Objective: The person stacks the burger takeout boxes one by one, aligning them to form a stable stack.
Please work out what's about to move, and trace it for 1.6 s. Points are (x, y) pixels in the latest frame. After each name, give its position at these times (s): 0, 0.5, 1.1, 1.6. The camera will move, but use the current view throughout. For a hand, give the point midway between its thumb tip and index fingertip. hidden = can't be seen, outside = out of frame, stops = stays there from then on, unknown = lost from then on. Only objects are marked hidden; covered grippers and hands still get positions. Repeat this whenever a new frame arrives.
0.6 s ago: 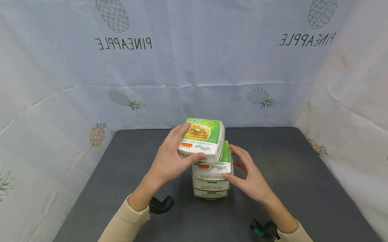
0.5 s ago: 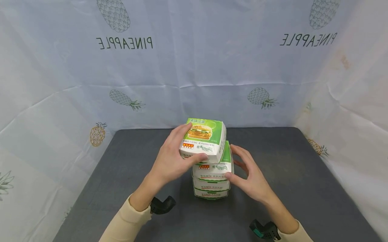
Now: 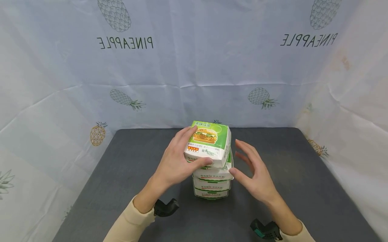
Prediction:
right hand: (234, 157) (229, 152) (234, 148) (234, 149)

